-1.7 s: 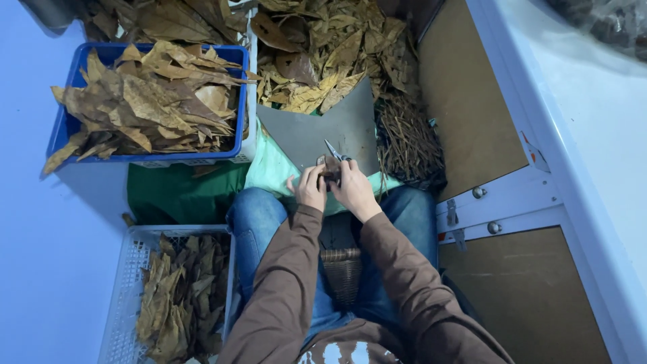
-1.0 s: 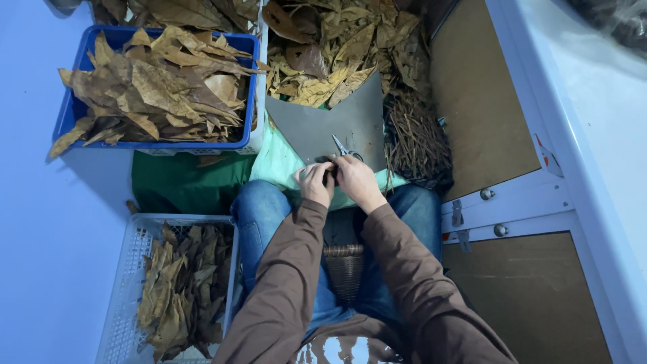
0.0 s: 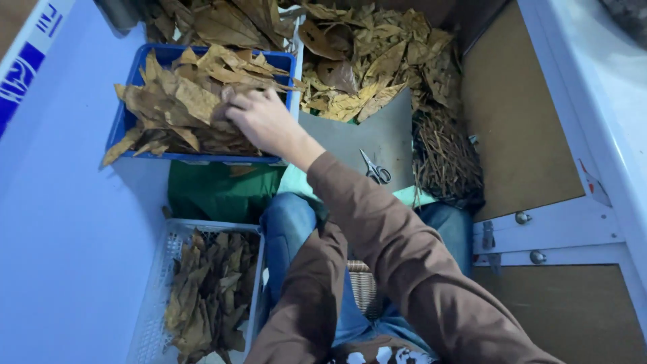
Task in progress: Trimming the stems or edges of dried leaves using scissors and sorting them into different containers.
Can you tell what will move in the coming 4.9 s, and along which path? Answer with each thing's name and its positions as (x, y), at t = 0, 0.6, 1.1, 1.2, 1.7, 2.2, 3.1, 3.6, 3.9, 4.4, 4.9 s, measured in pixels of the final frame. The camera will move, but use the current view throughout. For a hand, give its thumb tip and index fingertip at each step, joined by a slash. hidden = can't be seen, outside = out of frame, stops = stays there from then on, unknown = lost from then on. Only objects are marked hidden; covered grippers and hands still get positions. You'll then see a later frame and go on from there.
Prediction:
black-handled scissors: (374, 169) (374, 169) (374, 169) (374, 169) (374, 169) (383, 172) (411, 191) (377, 204) (376, 203) (385, 197) (386, 200)
rounded orange-brown dried leaf: (321, 41) (321, 41) (321, 42) (332, 68) (337, 170) (336, 176) (334, 176) (339, 177) (339, 177) (341, 178) (348, 171)
left hand: (356, 186)/(355, 179) (369, 187)/(367, 183) (363, 184)/(363, 177) (364, 181)/(364, 177) (365, 188)/(368, 181) (365, 193)/(365, 184) (360, 188)/(362, 181) (366, 192)/(367, 183) (365, 196)/(367, 184) (369, 192)/(371, 184) (371, 194)/(371, 191)
right hand: (232, 117)/(232, 114) (344, 97)/(354, 86) (343, 56)/(343, 49) (359, 75)/(358, 68) (376, 192)/(379, 184) (383, 186)/(395, 183) (407, 196)/(404, 207) (372, 202)/(373, 221) (370, 201)/(372, 216) (380, 196)/(384, 212) (387, 203)/(386, 214)

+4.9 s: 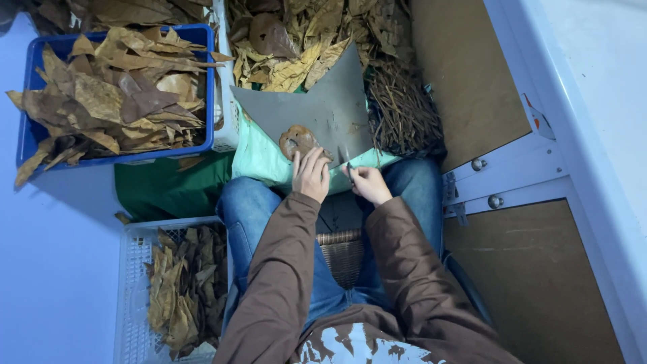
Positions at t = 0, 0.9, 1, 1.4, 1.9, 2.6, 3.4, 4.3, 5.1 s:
black-handled scissors: (348, 167) (344, 175) (345, 175) (341, 181) (341, 183) (338, 182) (337, 178) (332, 174) (332, 173)
rounded orange-brown dried leaf: (299, 144) (318, 143) (319, 140) (320, 138) (320, 137) (316, 136) (317, 136) (311, 134) (313, 139)
right hand: (349, 169)/(350, 181) (342, 181)/(348, 195) (341, 179)/(347, 196) (336, 181)/(341, 201) (336, 184)/(343, 203) (332, 182)/(339, 200) (331, 176)/(338, 193) stops

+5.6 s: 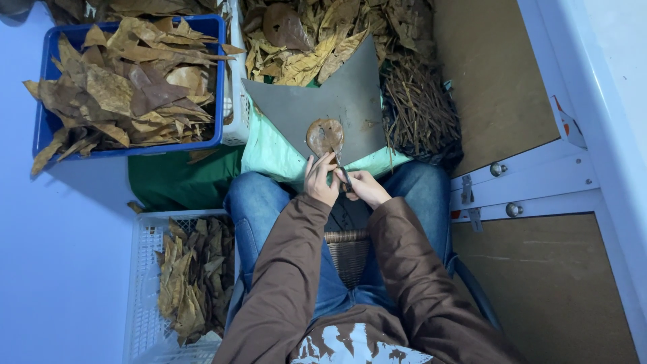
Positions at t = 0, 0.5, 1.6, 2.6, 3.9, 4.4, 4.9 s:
left hand: (337, 168)/(337, 168) (334, 166)/(335, 160) (334, 169)/(336, 167) (336, 170)/(336, 172) (335, 166)/(329, 146) stops

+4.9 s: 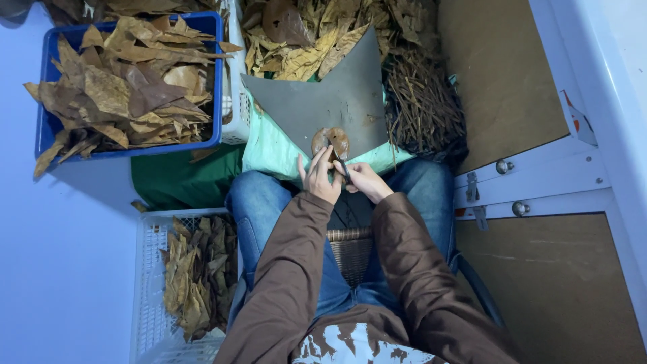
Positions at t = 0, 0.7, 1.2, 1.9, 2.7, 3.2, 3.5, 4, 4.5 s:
black-handled scissors: (341, 164) (340, 159) (343, 161) (341, 159) (343, 161) (354, 153) (370, 144) (362, 143) (355, 175)
rounded orange-brown dried leaf: (330, 145) (332, 148) (333, 148) (334, 151) (334, 154) (331, 162) (333, 162) (334, 155) (326, 142)
orange-brown leaf half: hidden hidden hidden hidden hidden (357, 143) (359, 138) (372, 112) (372, 112)
left hand: (336, 163)/(332, 145) (327, 169)/(329, 149) (325, 168)/(336, 146) (331, 161)/(337, 154) (331, 163)/(336, 165) (328, 164)/(336, 155) (330, 169)/(335, 155) (327, 164)/(332, 146) (316, 154)/(324, 153)
right hand: (336, 170)/(344, 180) (335, 164)/(345, 178) (335, 160)/(346, 177) (337, 164)/(348, 177) (337, 162)/(348, 178) (346, 143)/(352, 167) (357, 126)/(363, 148) (357, 135)/(358, 148) (350, 178)/(358, 193)

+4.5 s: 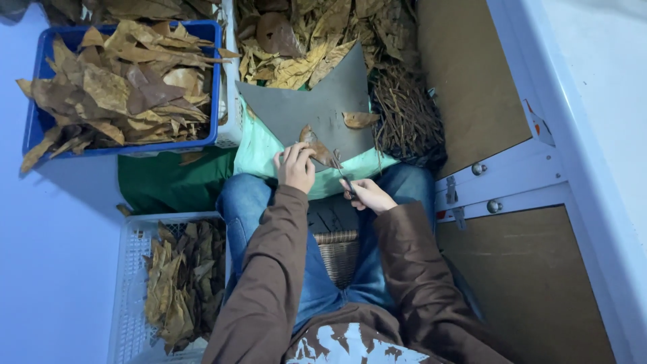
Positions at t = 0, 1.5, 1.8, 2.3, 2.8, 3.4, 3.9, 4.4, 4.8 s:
left hand: (306, 158)/(313, 157) (334, 164)/(333, 165) stops

